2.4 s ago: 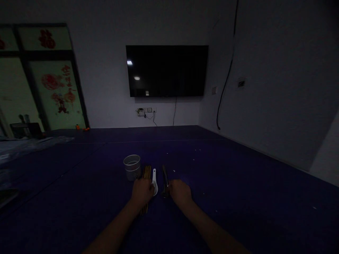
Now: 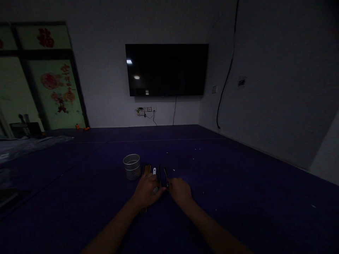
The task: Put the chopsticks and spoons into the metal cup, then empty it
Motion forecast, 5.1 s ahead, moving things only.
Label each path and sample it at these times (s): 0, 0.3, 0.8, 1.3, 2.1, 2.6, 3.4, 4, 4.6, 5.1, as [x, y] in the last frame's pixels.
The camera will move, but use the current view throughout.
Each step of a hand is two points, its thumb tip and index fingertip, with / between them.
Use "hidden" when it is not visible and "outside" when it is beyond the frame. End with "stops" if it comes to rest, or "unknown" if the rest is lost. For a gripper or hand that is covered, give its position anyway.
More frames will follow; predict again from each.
metal cup: [132, 167] [133, 165] [132, 165] [137, 160] [182, 161] [186, 164] stops
left hand: [164, 189]/[161, 189] [141, 166]/[133, 157] [139, 168]/[116, 160] [144, 166]/[122, 156] [145, 169]/[144, 165] [143, 175]/[140, 173] [144, 177]/[140, 182] [142, 176]/[140, 180] [144, 177]/[140, 181] [143, 176]/[141, 179]
right hand: [170, 183]/[168, 186] [171, 183]/[168, 186] [170, 184]/[166, 187] [163, 176]/[166, 164] [175, 168]/[189, 155] [178, 169]/[194, 157] [162, 182]/[158, 182] [162, 184]/[158, 184] stops

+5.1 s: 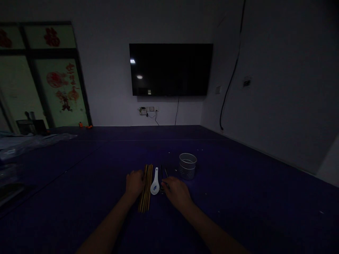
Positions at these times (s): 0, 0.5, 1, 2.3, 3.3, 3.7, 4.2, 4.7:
pair of wooden chopsticks: [142, 190] [143, 189] [142, 188] [138, 189] [151, 179] [154, 179] [153, 179] [158, 182]
left hand: [144, 175]/[143, 178] [144, 176]/[145, 177] [144, 176]/[142, 178] [143, 178]/[139, 178] [149, 164]/[151, 171] [153, 165]/[154, 173] [152, 165]/[154, 171] [159, 170]/[157, 175]
right hand: [164, 184]/[160, 184] [163, 183]/[161, 183] [164, 183]/[161, 183] [164, 183]/[161, 182] [153, 184]/[153, 195] [152, 188]/[154, 196] [153, 188]/[155, 198] [156, 183]/[157, 190]

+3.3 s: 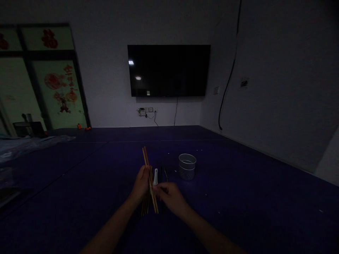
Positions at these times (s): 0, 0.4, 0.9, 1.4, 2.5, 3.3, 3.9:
pair of wooden chopsticks: [150, 181] [154, 180] [153, 181] [158, 184] [198, 153] [198, 155] [199, 157]
left hand: [148, 165]/[151, 172] [152, 167]/[153, 174] [152, 166]/[153, 172] [159, 171]/[157, 177] [148, 171]/[150, 177] stops
right hand: [153, 185]/[153, 197] [151, 189]/[154, 198] [152, 190]/[155, 200] [155, 185]/[157, 192] [194, 157]/[194, 161] [192, 159]/[191, 161] [196, 154]/[191, 153]

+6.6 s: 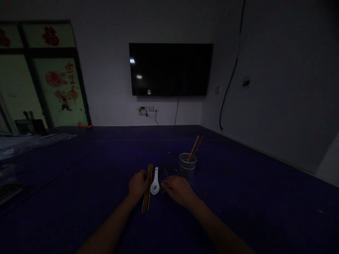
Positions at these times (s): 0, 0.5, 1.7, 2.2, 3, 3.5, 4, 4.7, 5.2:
pair of wooden chopsticks: [145, 190] [145, 189] [145, 189] [140, 185] [140, 186] [146, 175] [167, 176] [180, 164] [221, 158]
left hand: [149, 176]/[147, 178] [148, 177]/[148, 178] [146, 178]/[147, 177] [146, 175]/[142, 175] [145, 178]/[142, 180] [149, 166]/[148, 173] [165, 182]/[163, 182] [166, 183]/[162, 185] [157, 173]/[156, 177]
right hand: [163, 185]/[162, 186] [161, 188]/[162, 191] [162, 188]/[162, 192] [162, 188]/[163, 192] [162, 188]/[162, 192] [162, 179]/[161, 184] [165, 173]/[164, 183] [175, 165]/[171, 167] [207, 155]/[203, 155]

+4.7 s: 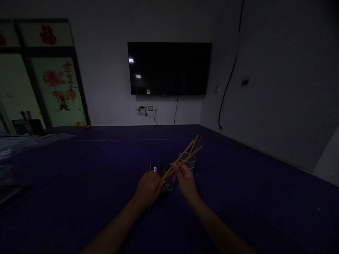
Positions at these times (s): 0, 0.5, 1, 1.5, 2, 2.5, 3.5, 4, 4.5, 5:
pair of wooden chopsticks: [179, 164] [219, 157] [201, 151] [197, 154] stops
pair of wooden chopsticks: [149, 168] [149, 168] [149, 168] [149, 168] [149, 168] [149, 168] [148, 187] [145, 185] [145, 184] [144, 181]
left hand: [165, 183]/[161, 185] [156, 173]/[155, 177] [155, 173]/[155, 179] [154, 173]/[153, 179] [153, 172]/[153, 177] [151, 171]/[151, 177] [151, 177]/[148, 172] [148, 175]/[147, 173] [150, 176]/[145, 179] [146, 177]/[146, 180]
right hand: [174, 164]/[170, 166] [206, 155]/[202, 154] [196, 152]/[194, 157] [193, 154]/[191, 156] [194, 154]/[192, 156] [195, 154]/[194, 157] [180, 168]/[177, 173] [163, 176]/[165, 183] [162, 176]/[164, 183] [161, 179]/[164, 184]

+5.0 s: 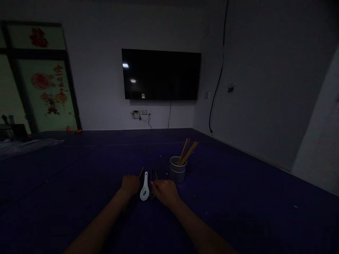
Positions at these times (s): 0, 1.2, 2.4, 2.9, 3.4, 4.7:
pair of wooden chopsticks: [134, 188] [180, 142] [189, 155] [189, 155] [186, 155] [185, 155]
left hand: [138, 183]/[137, 186] [152, 149]/[147, 155] [139, 168]/[134, 172] unknown
right hand: [152, 184]/[155, 190] [181, 129]/[179, 138] [184, 151]/[190, 158] [187, 147]/[188, 153] [183, 146]/[186, 152] [178, 152]/[178, 150]

